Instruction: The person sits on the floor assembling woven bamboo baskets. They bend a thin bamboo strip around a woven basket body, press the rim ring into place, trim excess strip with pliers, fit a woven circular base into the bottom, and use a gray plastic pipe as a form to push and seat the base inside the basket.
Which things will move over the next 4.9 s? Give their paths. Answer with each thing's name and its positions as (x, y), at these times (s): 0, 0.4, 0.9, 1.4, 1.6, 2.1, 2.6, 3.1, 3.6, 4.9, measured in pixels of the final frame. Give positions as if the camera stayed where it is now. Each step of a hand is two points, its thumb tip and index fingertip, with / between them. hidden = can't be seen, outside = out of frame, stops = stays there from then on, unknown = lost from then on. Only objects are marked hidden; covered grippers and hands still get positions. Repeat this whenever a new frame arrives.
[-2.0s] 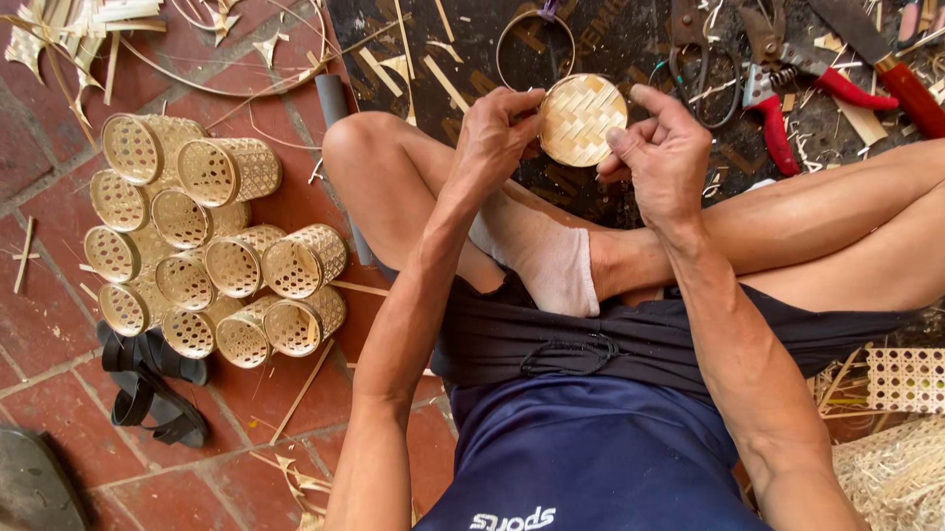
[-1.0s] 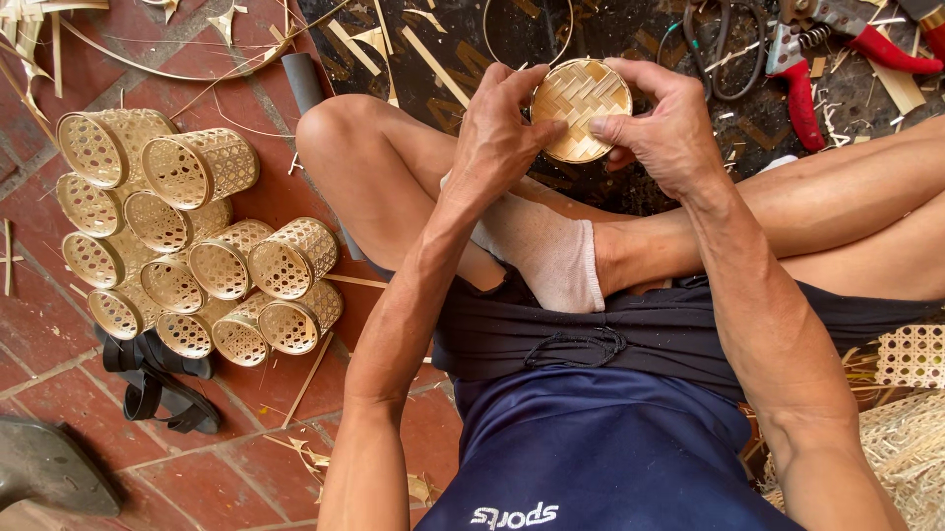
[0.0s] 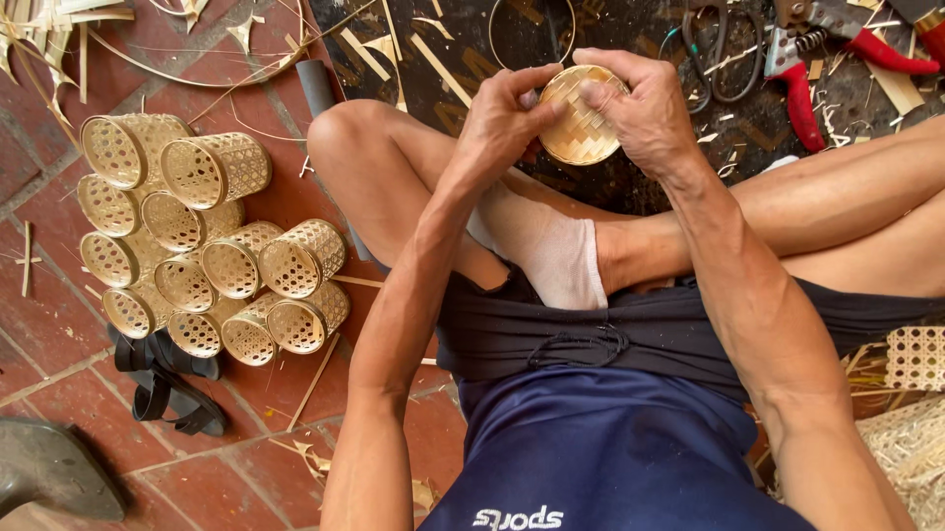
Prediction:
round woven bamboo base: (582, 115) (581, 116) (582, 110) (579, 114) (579, 111) (578, 105) (572, 119) (589, 195) (571, 280) (576, 275)
cylindrical open-weave basket body: (582, 118) (581, 119) (582, 113) (579, 117) (579, 113) (578, 107) (572, 120) (556, 175) (549, 275) (551, 271)
left hand: (563, 113)/(552, 70) (560, 102)/(556, 73) (562, 90)/(570, 65) (559, 95)/(554, 70) (560, 88)/(556, 64) (551, 96)/(540, 50) (535, 127)/(535, 96) (480, 246)/(485, 190) (514, 332)/(530, 267) (508, 316)/(538, 248)
right hand: (580, 86)/(577, 57) (576, 86)/(568, 66) (574, 74)/(567, 56) (567, 81)/(560, 62) (566, 73)/(559, 54) (587, 59)/(579, 40) (572, 95)/(575, 64) (610, 155)/(595, 129) (560, 227)/(536, 221) (571, 271)/(555, 207)

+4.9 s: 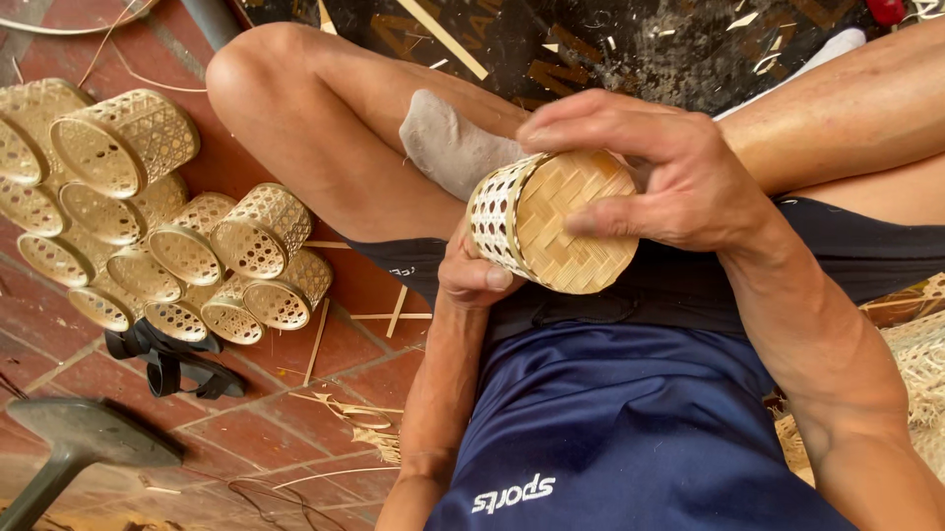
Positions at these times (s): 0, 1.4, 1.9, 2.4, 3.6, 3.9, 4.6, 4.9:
round woven bamboo base: (577, 221) (609, 111) (553, 225) (652, 223) (681, 232) (697, 136) outside (613, 34)
cylindrical open-weave basket body: (546, 220) (510, 176) (525, 209) (558, 264) (562, 274) (579, 247) outside outside
left hand: (500, 274)/(530, 183) (450, 222)/(455, 167) (501, 263)/(467, 212) (529, 296)/(524, 289) (547, 309)/(545, 313) (542, 257)/(536, 243) outside (552, 57)/(562, 20)
right hand: (571, 227)/(543, 145) (706, 125)/(715, 73) (603, 212)/(613, 172) (613, 302)/(633, 285) (616, 317)/(634, 299) (630, 244)/(669, 231) outside/(723, 9) (665, 95)/(640, 43)

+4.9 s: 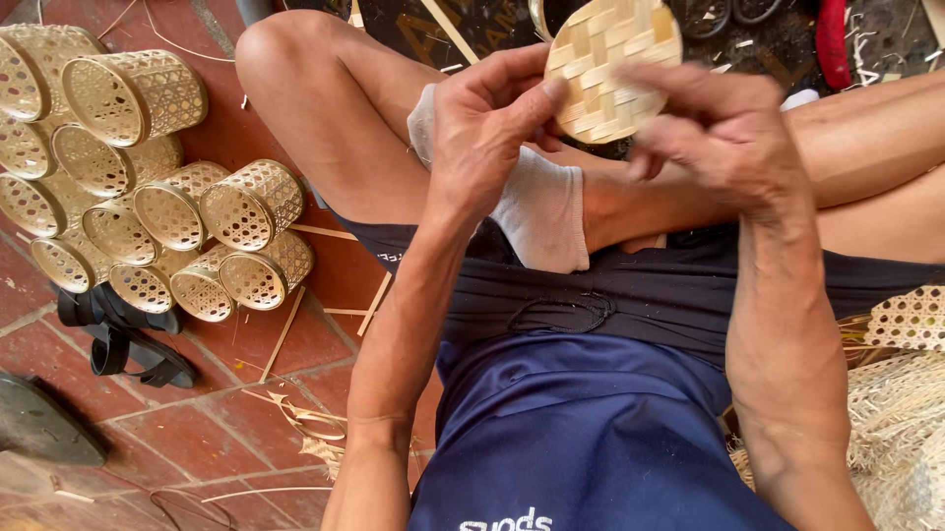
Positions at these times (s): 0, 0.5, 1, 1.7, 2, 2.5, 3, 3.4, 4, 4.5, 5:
round woven bamboo base: (611, 66) (655, 13) (653, 33) (631, 54) (624, 55) (622, 57) (647, 52) (641, 42) (641, 46) (637, 49) (633, 54)
cylindrical open-weave basket body: (552, 18) (552, 18) (633, 44) (640, 68) (639, 64) (632, 64) (661, 48) (657, 42) (655, 47) stops
left hand: (558, 78)/(569, 51) (540, 13)/outside (575, 30)/outside (577, 37)/(583, 15) (577, 38)/(581, 18) (594, 66)/(589, 8) (613, 21)/outside (630, 104)/(570, 8) (630, 104)/(575, 9) (619, 91)/(572, 15) (630, 84)/(578, 6)
right hand: (651, 124)/(633, 78) (697, 24)/outside (685, 57)/(713, 9) (679, 56)/(678, 49) (666, 59)/(690, 26) (658, 50)/(660, 48) (642, 51)/outside (632, 53)/outside (650, 81)/(673, 9) (647, 66)/(659, 23) (659, 54)/(662, 26)

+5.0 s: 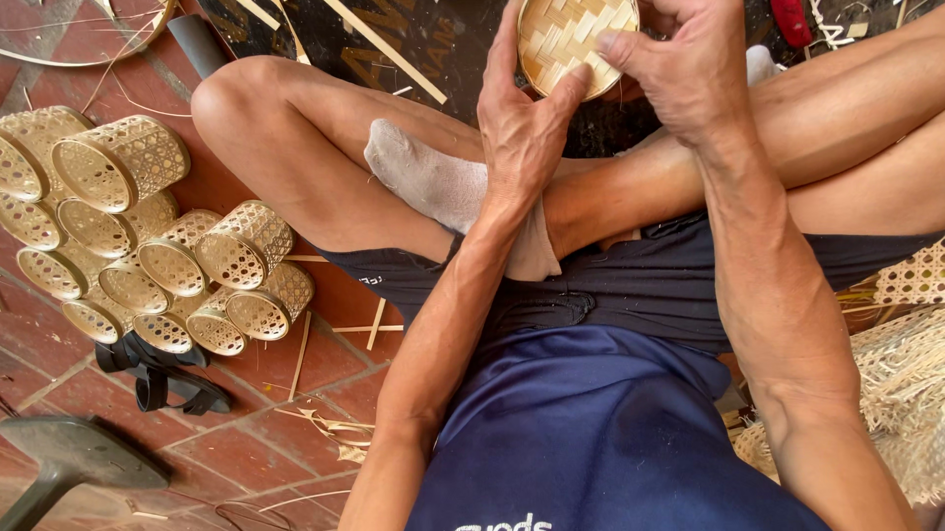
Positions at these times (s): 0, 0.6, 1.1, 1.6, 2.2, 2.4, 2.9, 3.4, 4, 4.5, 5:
round woven bamboo base: (577, 40) (583, 31) (540, 177) (457, 206) (446, 216) (435, 220) (450, 220) (508, 120) (560, 22) (556, 0) outside
cylindrical open-weave basket body: (577, 43) (583, 34) (536, 171) (468, 197) (459, 203) (450, 206) (462, 205) (514, 96) (562, 21) outside outside
left hand: (581, 70)/outside (577, 65)/(515, 6) (521, 196)/(479, 128) (502, 154)/(485, 118) (496, 138)/(483, 109) (497, 131)/(494, 112) (493, 126)/(495, 115) (488, 108)/(464, 55) (524, 54)/outside (531, 48)/outside outside
right hand: (601, 38)/(600, 8) (589, 62)/outside (570, 142)/(548, 93) (514, 151)/(508, 110) (503, 136)/(494, 99) (500, 134)/(491, 96) (503, 119)/(498, 101) (563, 22)/outside (612, 9)/outside (598, 9)/outside outside

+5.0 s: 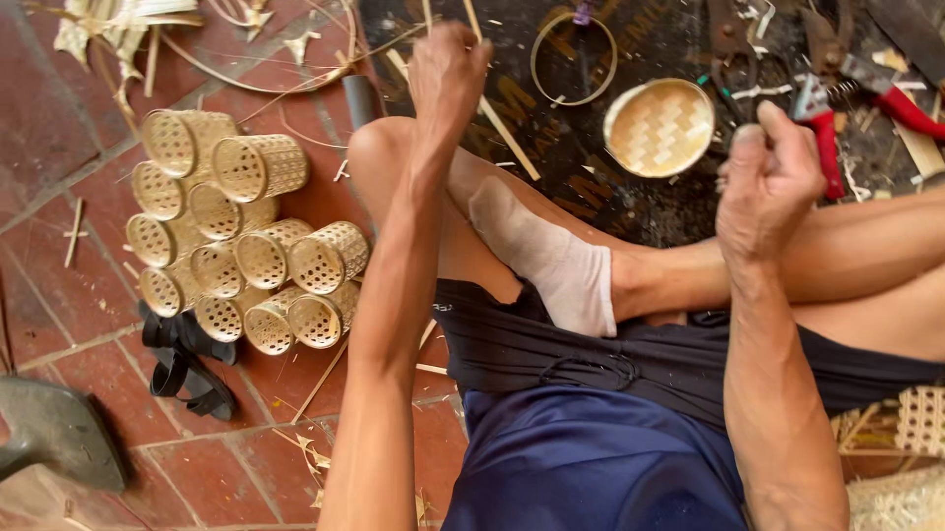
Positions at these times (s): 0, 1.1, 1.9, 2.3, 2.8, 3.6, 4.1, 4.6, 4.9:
gray plastic pipe: (360, 103) (360, 103) (360, 140) (336, 151) (565, 181) (687, 244) (830, 411) (716, 207) (742, 242)
thin bamboo strip: (472, 19) outside (634, 144) (676, 169) (761, 264) (715, 279) (608, 275) (692, 355) (702, 342)
left hand: (494, 28)/(481, 30) outside (387, 174)/(357, 172) (362, 199)/(349, 181) (550, 211)/(588, 226) (596, 309)/(645, 317) (666, 376)/(676, 360) (625, 271)/(643, 259) (628, 302)/(658, 324)
right hand: (745, 125)/(754, 105) (634, 148)/(629, 133) (647, 124)/(649, 129) (733, 153)/(723, 180) (852, 276)/(839, 281) (845, 185)/(822, 200) (556, 289)/(600, 291) (731, 396)/(736, 387) (852, 406)/(838, 400)

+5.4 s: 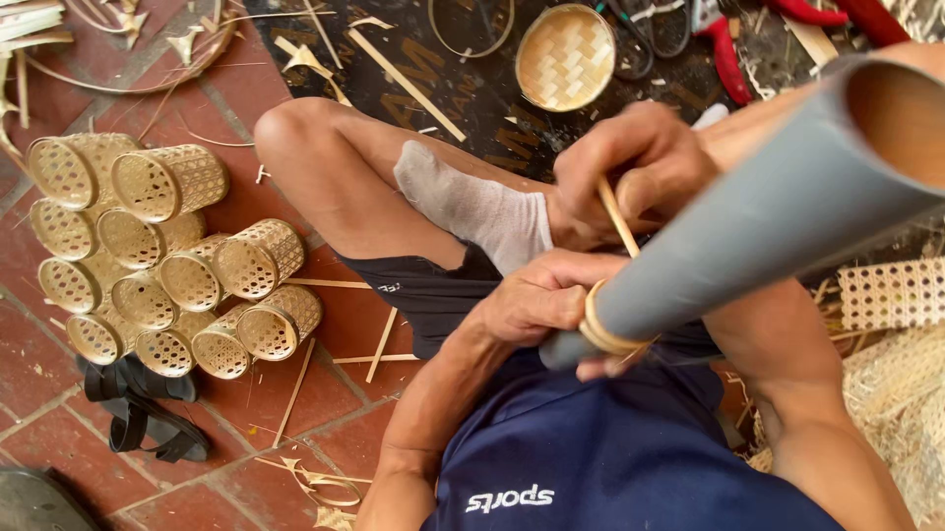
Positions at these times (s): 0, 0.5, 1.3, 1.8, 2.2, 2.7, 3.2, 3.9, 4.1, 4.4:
gray plastic pipe: (746, 229) (649, 91) (621, 208) (420, 156) (265, 181) (274, 166) stops
thin bamboo strip: (598, 310) (587, 161) (578, 272) (425, 179) (518, 159) (541, 244) (663, 20) outside outside outside
red-handled pruning shears: (731, 15) (731, 15) (731, 15) (731, 15) (731, 15) (731, 15) (740, 40) (688, 48) (679, 53) (676, 62)
left hand: (580, 301)/(657, 306) (571, 178)/(563, 108) (565, 256)/(604, 285) (426, 202)/(464, 218) (286, 202)/(303, 215) (476, 172)/(489, 146) (552, 84)/(561, 70) (596, 14)/outside (592, 12)/outside (578, 23)/(573, 10)
right hand: (636, 198)/(587, 214) (610, 187)/(605, 202) (585, 244)/(599, 214) (478, 217)/(485, 192) (576, 123)/(559, 117) (510, 201)/(500, 225) (703, 65)/outside (641, 115)/(675, 22) (646, 116)/(670, 46) (658, 100)/(676, 81)

